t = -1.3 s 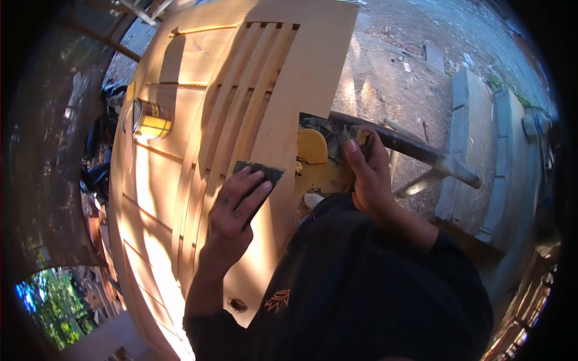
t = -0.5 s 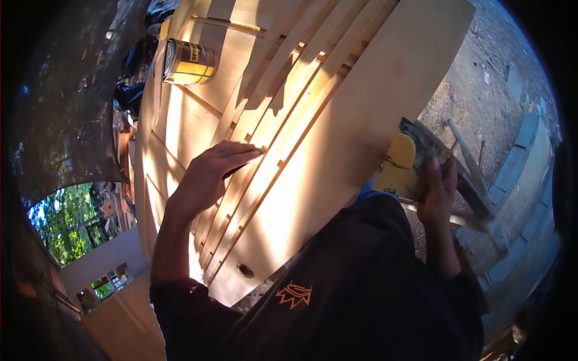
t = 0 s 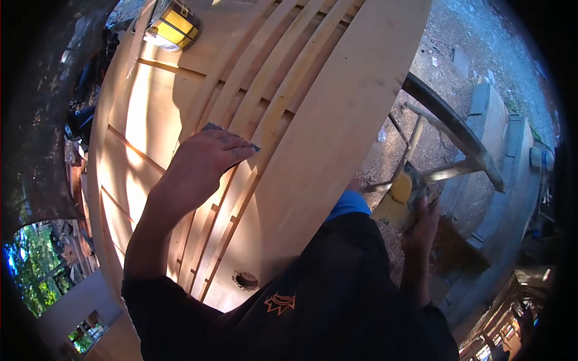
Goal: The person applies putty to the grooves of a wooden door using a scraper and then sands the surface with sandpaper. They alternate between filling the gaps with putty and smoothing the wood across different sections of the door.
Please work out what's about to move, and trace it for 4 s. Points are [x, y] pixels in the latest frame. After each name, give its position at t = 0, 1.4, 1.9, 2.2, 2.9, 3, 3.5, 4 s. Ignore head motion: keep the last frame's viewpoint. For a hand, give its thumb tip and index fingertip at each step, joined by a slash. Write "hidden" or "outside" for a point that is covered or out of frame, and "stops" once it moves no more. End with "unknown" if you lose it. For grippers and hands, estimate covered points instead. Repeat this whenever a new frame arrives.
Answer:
small metal scraper blade: [229, 146] [213, 198] [229, 159] [204, 218] [249, 128] [231, 167] [188, 261] [189, 259]
metal plate with yellow putty: [404, 199] [399, 212] [398, 221] [383, 221] [390, 231] [385, 232] [354, 262] [371, 266]
left hand: [224, 150]/[254, 141] [208, 210]/[234, 199] [227, 167]/[250, 160] [208, 232]/[224, 224] [231, 131]/[262, 127] [219, 172]/[245, 167] [187, 267]/[204, 261] [194, 268]/[207, 259]
right hand: [424, 197]/[424, 186] [419, 214]/[418, 204] [421, 224]/[421, 212] [406, 223]/[406, 209] [411, 235]/[412, 221] [406, 235]/[407, 221] [374, 265]/[375, 254] [389, 274]/[394, 258]

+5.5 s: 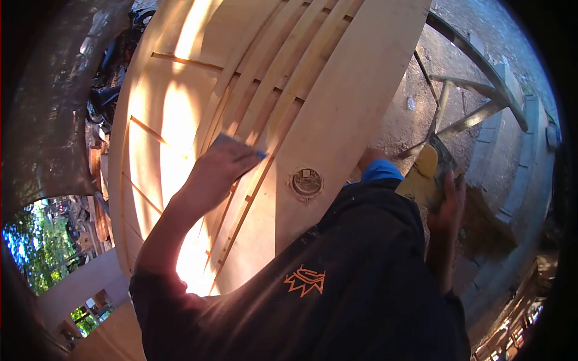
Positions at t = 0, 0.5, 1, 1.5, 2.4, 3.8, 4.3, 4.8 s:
small metal scraper blade: [237, 155] [336, 184] [309, 184] [236, 116] [264, 108] [238, 297] [257, 299] [266, 272]
metal plate with yellow putty: [429, 172] [385, 160] [382, 169] [383, 132] [398, 113] [290, 292] [314, 269] [339, 257]
left hand: [234, 167]/[258, 158] [338, 213]/[361, 209] [294, 213]/[338, 195] [229, 133]/[244, 103] [265, 99]/[268, 92] [241, 308]/[262, 308] [249, 305]/[258, 311] [256, 288]/[283, 284]
right hand: [449, 175]/[447, 162] [414, 145]/[400, 133] [411, 161]/[408, 145] [406, 118]/[399, 110] [416, 102]/[409, 98] [306, 296]/[310, 283] [343, 269]/[342, 245] [364, 258]/[370, 241]

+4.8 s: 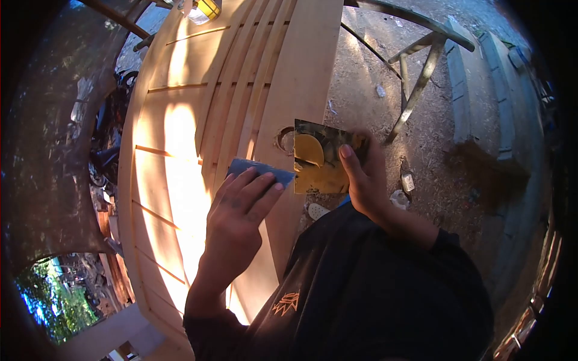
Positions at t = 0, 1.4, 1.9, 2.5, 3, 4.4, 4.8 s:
small metal scraper blade: [259, 179] [231, 129] [243, 84] [250, 75] [222, 179] [214, 212] [201, 233]
metal plate with yellow putty: [325, 158] [362, 141] [373, 135] [378, 133] [353, 150] [342, 183] [332, 190]
left hand: [255, 208]/[278, 185] [228, 142]/[247, 129] [240, 93]/[262, 82] [237, 79]/[262, 74] [223, 194]/[238, 182] [216, 220]/[228, 209] [200, 244]/[216, 231]
right hand: [345, 146]/[345, 136] [379, 129]/[376, 127] [390, 124]/[385, 121] [395, 125]/[392, 120] [369, 136]/[365, 131] [357, 173]/[353, 162] [345, 181]/[343, 168]

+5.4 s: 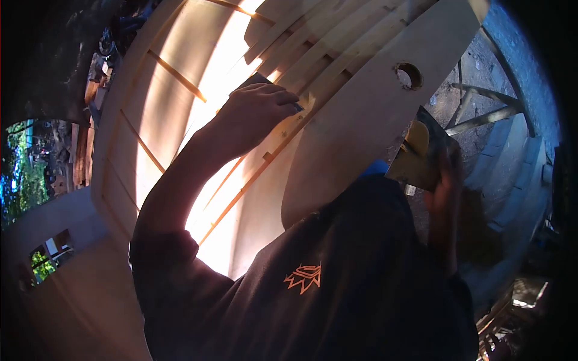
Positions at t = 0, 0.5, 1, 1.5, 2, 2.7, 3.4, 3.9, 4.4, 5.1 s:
small metal scraper blade: [268, 97] [243, 120] [227, 138] [223, 156] [247, 128] [281, 76] [325, 47] [363, 33] [406, 17] [410, 18]
metal plate with yellow putty: [421, 151] [414, 157] [413, 156] [414, 155] [421, 159] [437, 153] [452, 113] [461, 118] [474, 138] [475, 132]
left hand: [266, 112]/[297, 109] [238, 135]/[270, 130] [239, 156]/[254, 148] [221, 167]/[249, 161] [252, 138]/[275, 134] [264, 82]/[285, 52] [330, 39]/[337, 37] [369, 23]/[370, 24] [416, 13]/[415, 12] [412, 18]/[408, 13]
right hand: [447, 149]/[443, 137] [439, 156]/[434, 142] [436, 154]/[431, 142] [437, 155]/[433, 140] [444, 159]/[441, 148] [460, 152]/[454, 142] [470, 111]/[462, 102] [478, 118]/[471, 111] [489, 143]/[482, 137] [490, 136]/[483, 130]

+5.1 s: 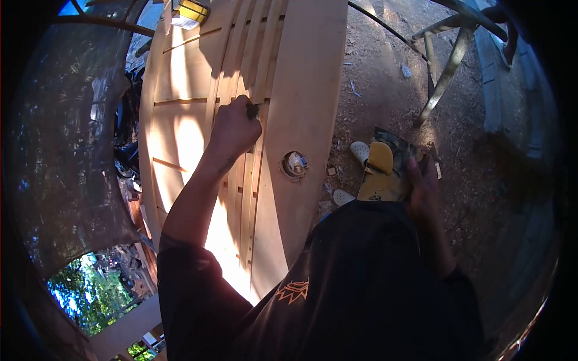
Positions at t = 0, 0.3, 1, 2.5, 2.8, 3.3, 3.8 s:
small metal scraper blade: [252, 116] [255, 120] [245, 80] [300, 229] [261, 204] [227, 186] [249, 124]
metal plate with yellow putty: [388, 167] [393, 166] [412, 163] [359, 175] [333, 193] [371, 187] [405, 191]
left hand: [251, 118]/[249, 107] [254, 121]/[252, 112] [252, 68]/[261, 61] [289, 249]/[300, 255] [263, 216]/[272, 210] [218, 194]/[216, 166] [242, 116]/[248, 93]
right hand: [412, 156]/[406, 147] [416, 156]/[411, 148] [436, 159]/[432, 149] [386, 161]/[377, 145] [357, 176]/[348, 158] [395, 179]/[392, 161] [426, 185]/[422, 174]

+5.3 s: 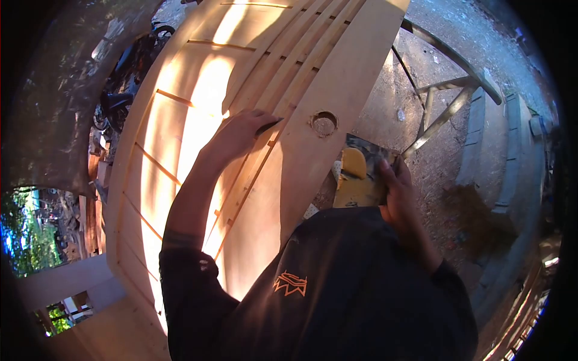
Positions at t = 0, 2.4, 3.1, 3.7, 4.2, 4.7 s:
small metal scraper blade: [266, 126] hidden hidden [412, 217] [351, 270] [265, 271]
metal plate with yellow putty: [363, 172] hidden hidden [512, 209] [385, 175] [371, 182]

